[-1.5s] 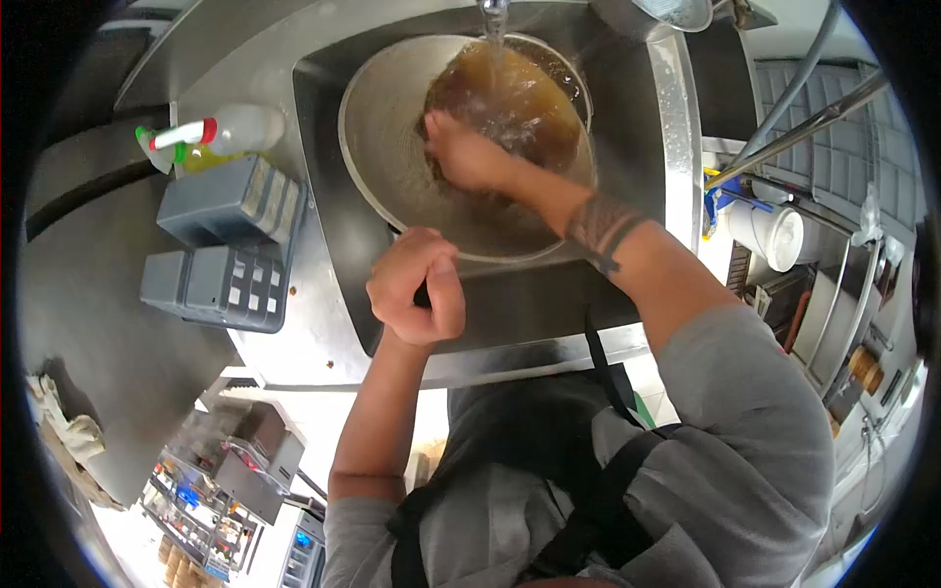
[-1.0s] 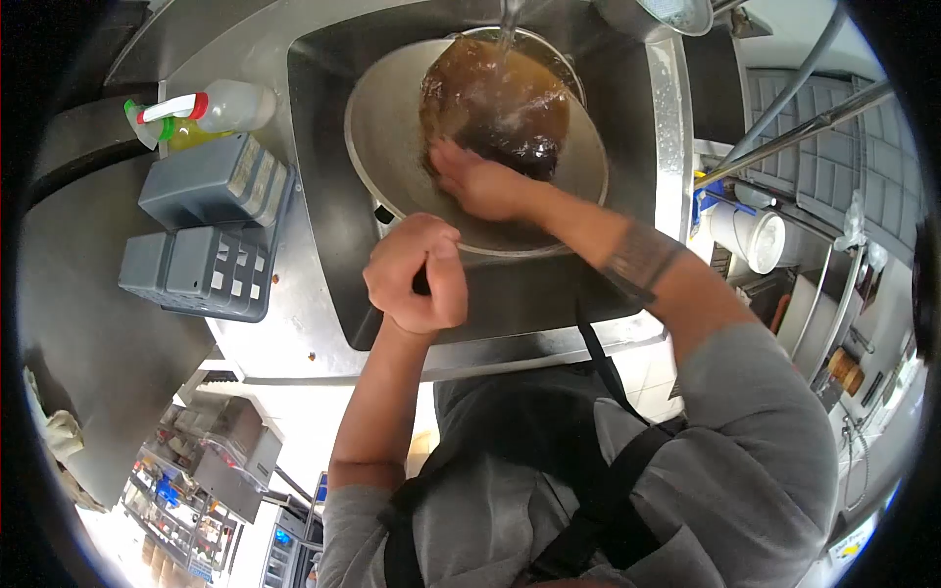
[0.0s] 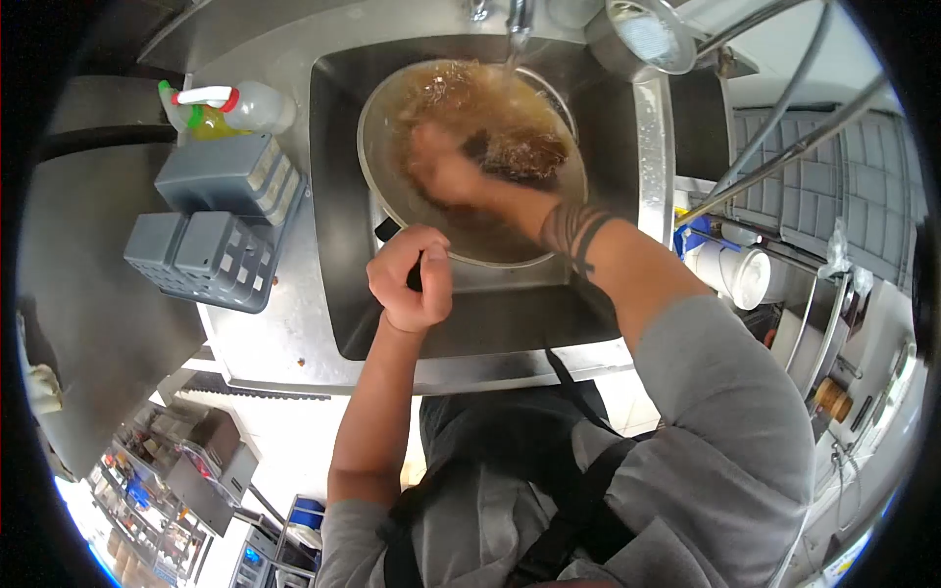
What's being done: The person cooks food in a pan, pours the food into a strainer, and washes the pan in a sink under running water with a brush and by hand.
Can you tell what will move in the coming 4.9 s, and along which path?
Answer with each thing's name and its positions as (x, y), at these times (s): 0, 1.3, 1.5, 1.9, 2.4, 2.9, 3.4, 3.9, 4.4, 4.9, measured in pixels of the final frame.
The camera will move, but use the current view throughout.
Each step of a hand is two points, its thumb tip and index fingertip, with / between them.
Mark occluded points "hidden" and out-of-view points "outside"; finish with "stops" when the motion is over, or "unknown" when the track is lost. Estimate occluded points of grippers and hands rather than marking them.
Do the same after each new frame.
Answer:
large metal wok with black handle: (473, 162) (456, 178) (450, 171) (449, 163) (442, 162) (441, 160) (436, 161) stops
dark scouring pad: (416, 156) (508, 183) (497, 183) (502, 187) (485, 134) (407, 117) (415, 115) (392, 134) (376, 135) (384, 137)
left hand: (431, 249)/(440, 245) (511, 327)/(515, 323) (540, 322)/(538, 316) (552, 316)/(547, 310) (545, 320)/(540, 315) (532, 320)/(530, 314) (528, 322)/(524, 316) (529, 322)/(523, 317) (503, 318)/(491, 309) (501, 318)/(487, 312)
right hand: (412, 172)/(410, 154) (518, 203)/(506, 176) (492, 191)/(500, 165) (499, 197)/(502, 188) (494, 167)/(493, 146) (401, 146)/(401, 120) (405, 137)/(417, 111) (392, 141)/(408, 115) (364, 158)/(379, 128) (382, 153)/(389, 124)

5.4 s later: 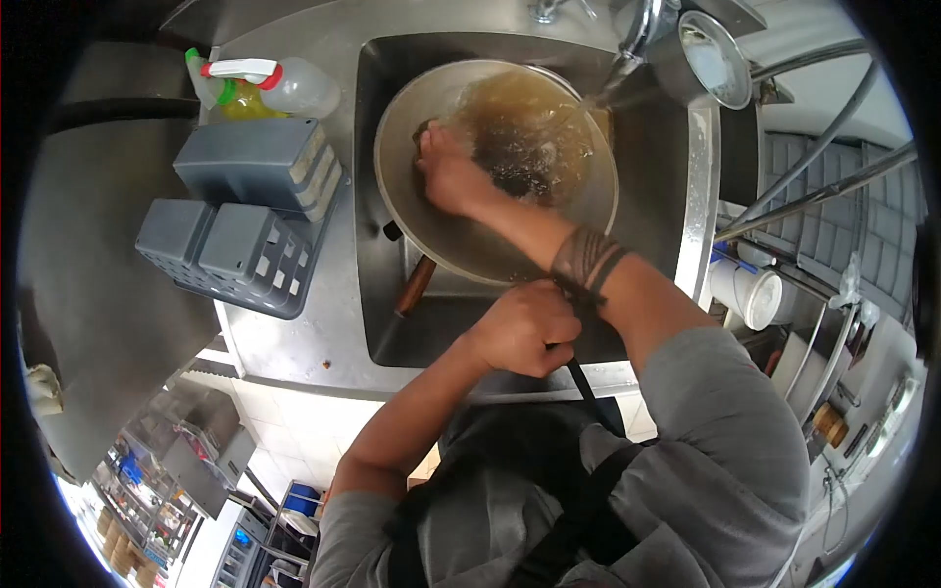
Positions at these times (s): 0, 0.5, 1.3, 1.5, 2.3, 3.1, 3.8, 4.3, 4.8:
large metal wok with black handle: (497, 172) (489, 173) (490, 187) (483, 183) (486, 183) (482, 187) (480, 185) (486, 191) (483, 183)
dark scouring pad: (426, 137) (517, 190) (580, 196) (488, 119) (499, 165) (529, 205) (519, 134) (563, 202) (561, 148)
left hand: (559, 341)/(549, 337) (549, 341)/(540, 339) (547, 331)/(542, 335) (537, 336)/(529, 338) (533, 335)/(526, 335) (544, 334)/(540, 336) (556, 340)/(545, 339) (556, 334)/(551, 337) (547, 334)/(542, 338)
right hand: (428, 170)/(423, 138) (520, 211)/(514, 185) (582, 217)/(584, 206) (508, 150)/(501, 138) (502, 184)/(499, 165) (527, 223)/(529, 210) (513, 153)/(510, 131) (569, 231)/(563, 219) (554, 172)/(548, 154)

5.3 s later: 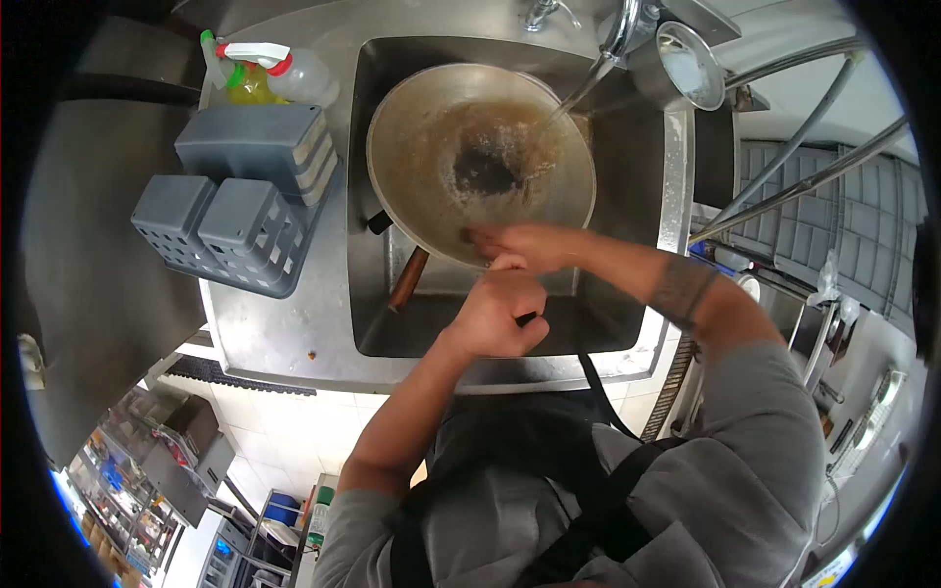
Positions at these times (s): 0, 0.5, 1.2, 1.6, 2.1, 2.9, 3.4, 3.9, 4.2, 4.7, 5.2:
large metal wok with black handle: (481, 165) (479, 165) (474, 169) (477, 169) (475, 167) (532, 256) (563, 356) (478, 215) (466, 200) (473, 166) (473, 166)
dark scouring pad: (473, 235) (440, 81) (406, 159) (448, 110) (453, 208) (592, 305) hidden hidden hidden hidden hidden
left hand: (535, 316)/(530, 317) (524, 318)/(516, 318) (515, 313)/(513, 314) (524, 317)/(518, 318) (527, 318)/(518, 319) (547, 290)/(546, 297) (725, 382)/(708, 404) (523, 338)/(519, 338) (456, 333)/(462, 318) (520, 206)/(511, 185) (549, 103)/(555, 99)
right hand: (495, 266)/(471, 241) (439, 110)/(439, 74) (420, 183)/(409, 155) (438, 136)/(448, 113) (469, 238)/(453, 214) (588, 338)/(571, 303) unknown

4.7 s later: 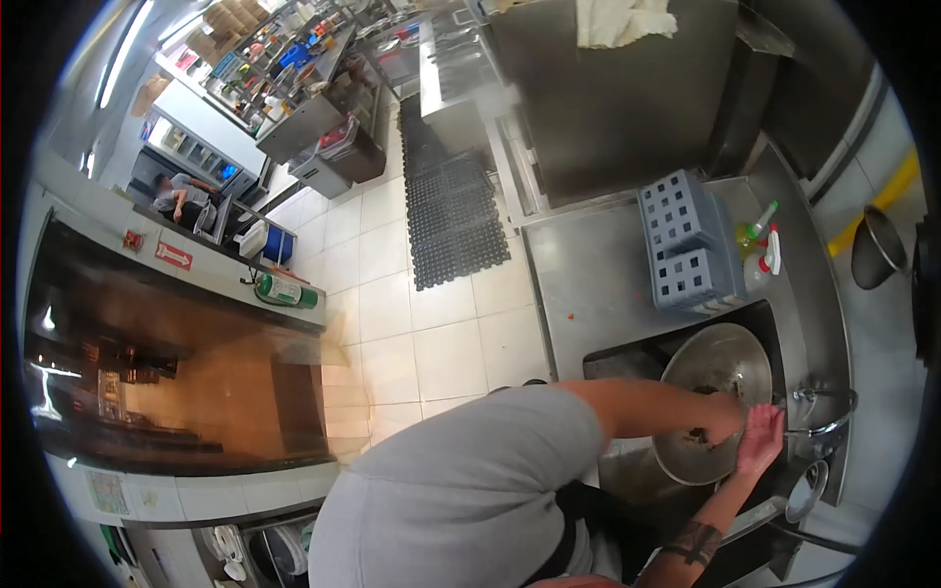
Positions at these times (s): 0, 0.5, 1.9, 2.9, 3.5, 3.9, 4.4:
large metal wok with black handle: (713, 400) (713, 400) (699, 408) (690, 440) (688, 482) (640, 503) (687, 497)
left hand: (711, 438)/(717, 428) (759, 429)/(759, 431) (626, 427)/(633, 422) (388, 485)/(387, 489) (362, 456)/(363, 456) (342, 455)/(346, 460) (347, 438)/(349, 442)
right hand: (783, 414)/(775, 406) (794, 376)/(783, 378) (662, 477)/(673, 455) (797, 416)/(779, 425) (793, 444)/(782, 448) (747, 586)/(746, 565) (835, 519)/(820, 528)

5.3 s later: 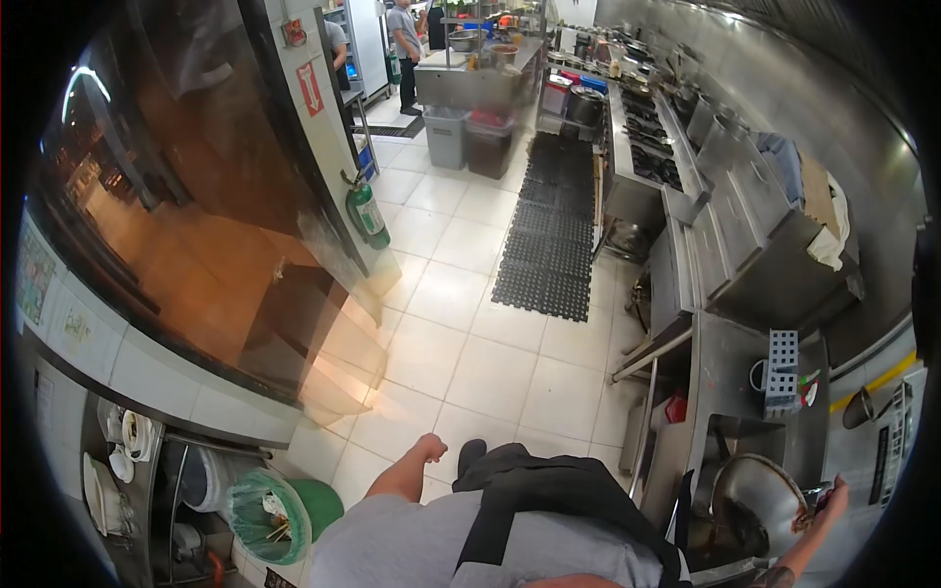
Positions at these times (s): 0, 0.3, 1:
left hand: (443, 453)/(437, 458) (428, 442)/(424, 450) (435, 433)/(432, 435)

